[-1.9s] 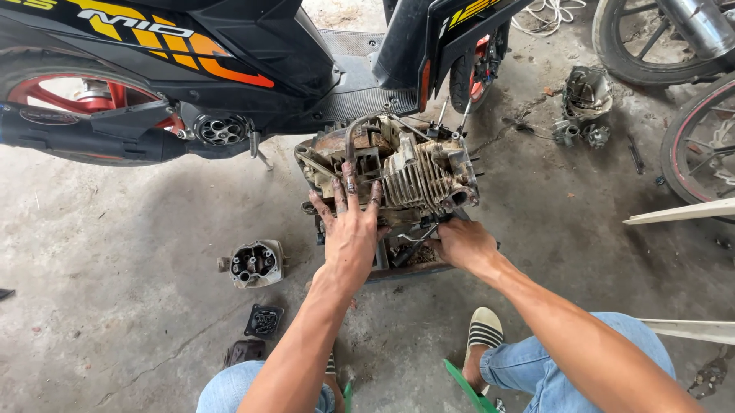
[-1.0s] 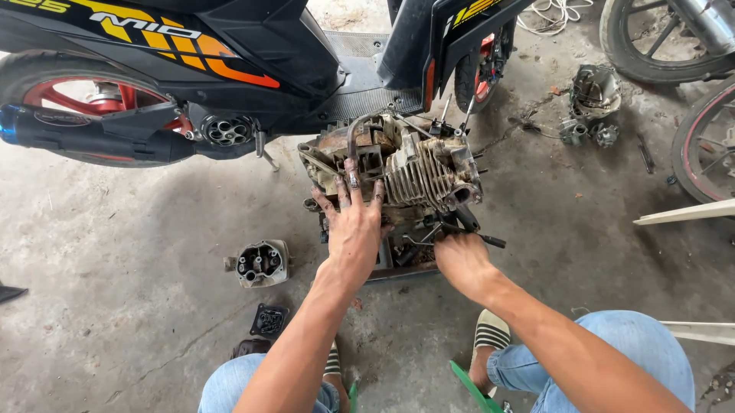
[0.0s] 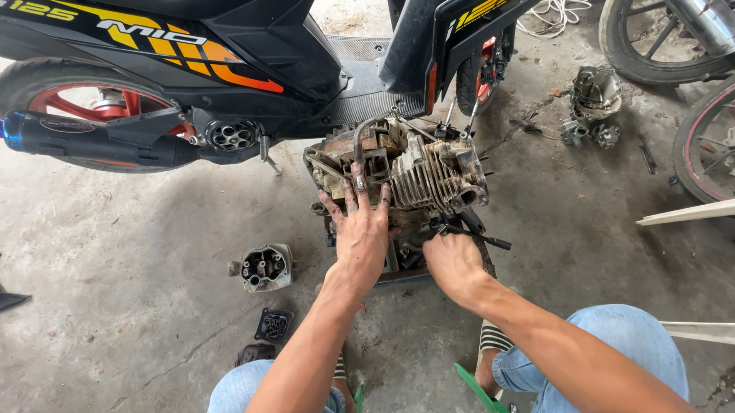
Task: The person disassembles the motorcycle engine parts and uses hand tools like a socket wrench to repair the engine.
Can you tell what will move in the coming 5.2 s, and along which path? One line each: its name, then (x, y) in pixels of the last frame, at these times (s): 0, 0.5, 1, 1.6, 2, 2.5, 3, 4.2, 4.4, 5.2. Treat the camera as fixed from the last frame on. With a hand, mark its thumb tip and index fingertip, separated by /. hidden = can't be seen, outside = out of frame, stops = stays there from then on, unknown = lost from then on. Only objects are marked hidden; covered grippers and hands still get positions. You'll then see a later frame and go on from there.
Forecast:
left hand: (362, 228)/(386, 181) (365, 228)/(384, 179) (376, 228)/(384, 179) (370, 226)/(384, 176) (385, 229)/(382, 181) (391, 236)/(380, 192) (392, 233)/(380, 191) (392, 233)/(379, 192) (390, 232)/(378, 185) (381, 232)/(370, 224)
right hand: (442, 255)/(444, 265) (449, 243)/(455, 246) (449, 243)/(452, 244) (448, 244)/(455, 248) (442, 241)/(453, 244) (436, 251)/(452, 258) (440, 249)/(454, 257) (438, 244)/(454, 253) (440, 250)/(457, 254) (456, 232)/(452, 235)

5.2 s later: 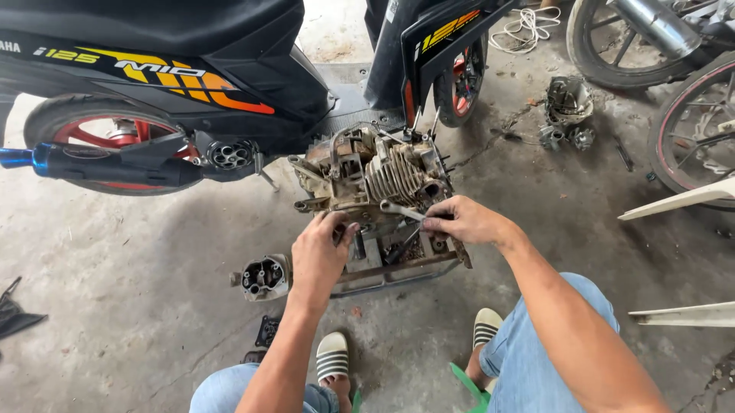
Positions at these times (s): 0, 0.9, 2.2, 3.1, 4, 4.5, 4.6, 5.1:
silver ring wrench: (411, 215) (386, 184) (357, 179) (357, 180) (351, 177) stops
small metal bolt: hidden hidden hidden hidden hidden (386, 245) (384, 245) (381, 223)
left hand: (357, 224)/(348, 218) (391, 216)/(387, 208) (359, 212)/(345, 205) (364, 211)/(347, 202) (357, 214)/(345, 215) (385, 249)/(389, 251) (379, 248)/(382, 247) (370, 223)/(382, 231)
right hand: (427, 223)/(425, 227) (380, 187)/(386, 186) (425, 256)/(433, 258) (416, 253)/(419, 242) (405, 238)/(407, 233) (388, 258)/(391, 251) (384, 253)/(389, 250) (382, 218)/(386, 230)

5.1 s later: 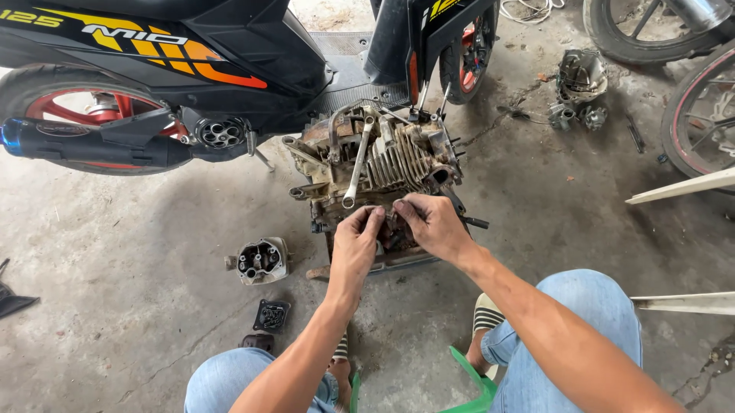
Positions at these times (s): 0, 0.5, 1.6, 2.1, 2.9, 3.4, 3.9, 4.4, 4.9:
small metal bolt: (390, 210) (417, 173) (390, 188) hidden hidden hidden hidden hidden hidden
left hand: (379, 210)/(392, 218) (380, 183)/(376, 190) (386, 195)/(382, 184) (331, 190)/(314, 166) (324, 218)/(314, 189) (327, 219)/(319, 190) (327, 220)/(318, 190) (307, 203)/(277, 171) (335, 212)/(313, 210)
right hand: (392, 205)/(396, 218) (415, 180)/(414, 169) (399, 201)/(398, 179) (431, 189)/(436, 178) (409, 225)/(417, 221) (405, 220)/(412, 217) (397, 219)/(406, 216) (399, 210)/(408, 206) (409, 215)/(415, 212)

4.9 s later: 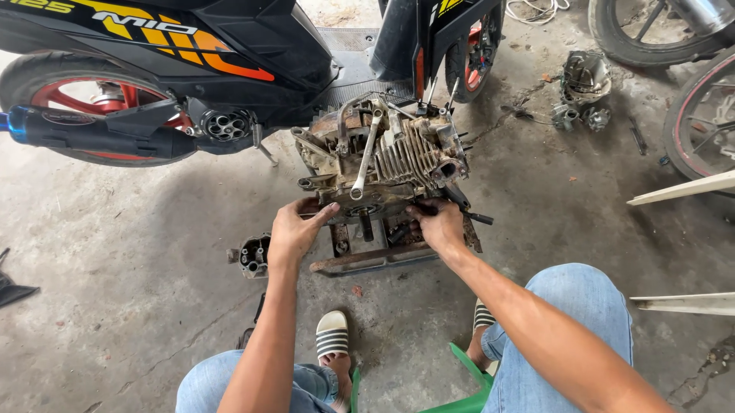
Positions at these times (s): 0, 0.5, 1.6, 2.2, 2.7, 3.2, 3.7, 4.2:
right hand: (412, 212)/(418, 210) (415, 206)/(409, 215) (416, 208)/(401, 219) (416, 223)/(425, 219) (416, 204)/(405, 217) (413, 229)/(421, 217) (410, 207)/(409, 218) (406, 218)/(420, 221)

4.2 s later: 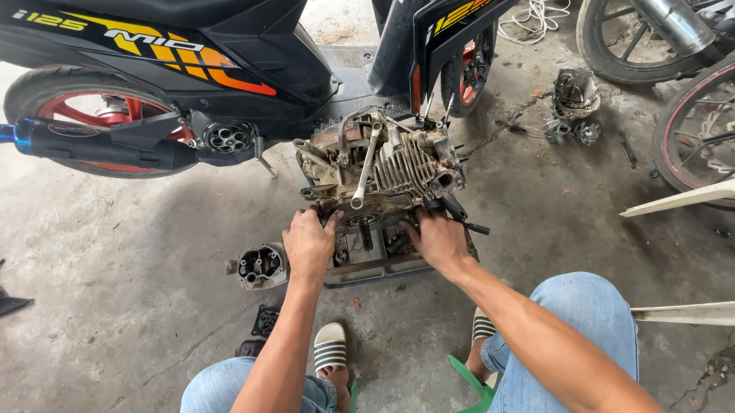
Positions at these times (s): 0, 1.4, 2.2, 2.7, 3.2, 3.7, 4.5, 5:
right hand: (407, 225)/(420, 228) (410, 216)/(412, 232) (409, 221)/(418, 225) (416, 210)/(411, 220) (409, 226)/(421, 222) (408, 211)/(404, 228) (416, 231)/(421, 243) (414, 210)/(410, 226)

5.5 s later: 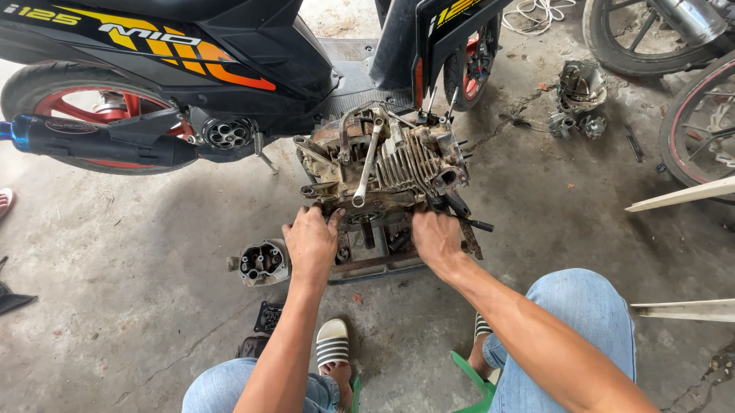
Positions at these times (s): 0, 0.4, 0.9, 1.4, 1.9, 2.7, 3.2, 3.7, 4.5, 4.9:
right hand: (421, 229)/(425, 238) (418, 211)/(406, 216) (421, 228)/(426, 234) (420, 210)/(411, 221) (417, 226)/(426, 231) (413, 225)/(425, 219) (416, 223)/(423, 238) (414, 217)/(423, 223) (417, 210)/(411, 226) (422, 230)/(426, 237)

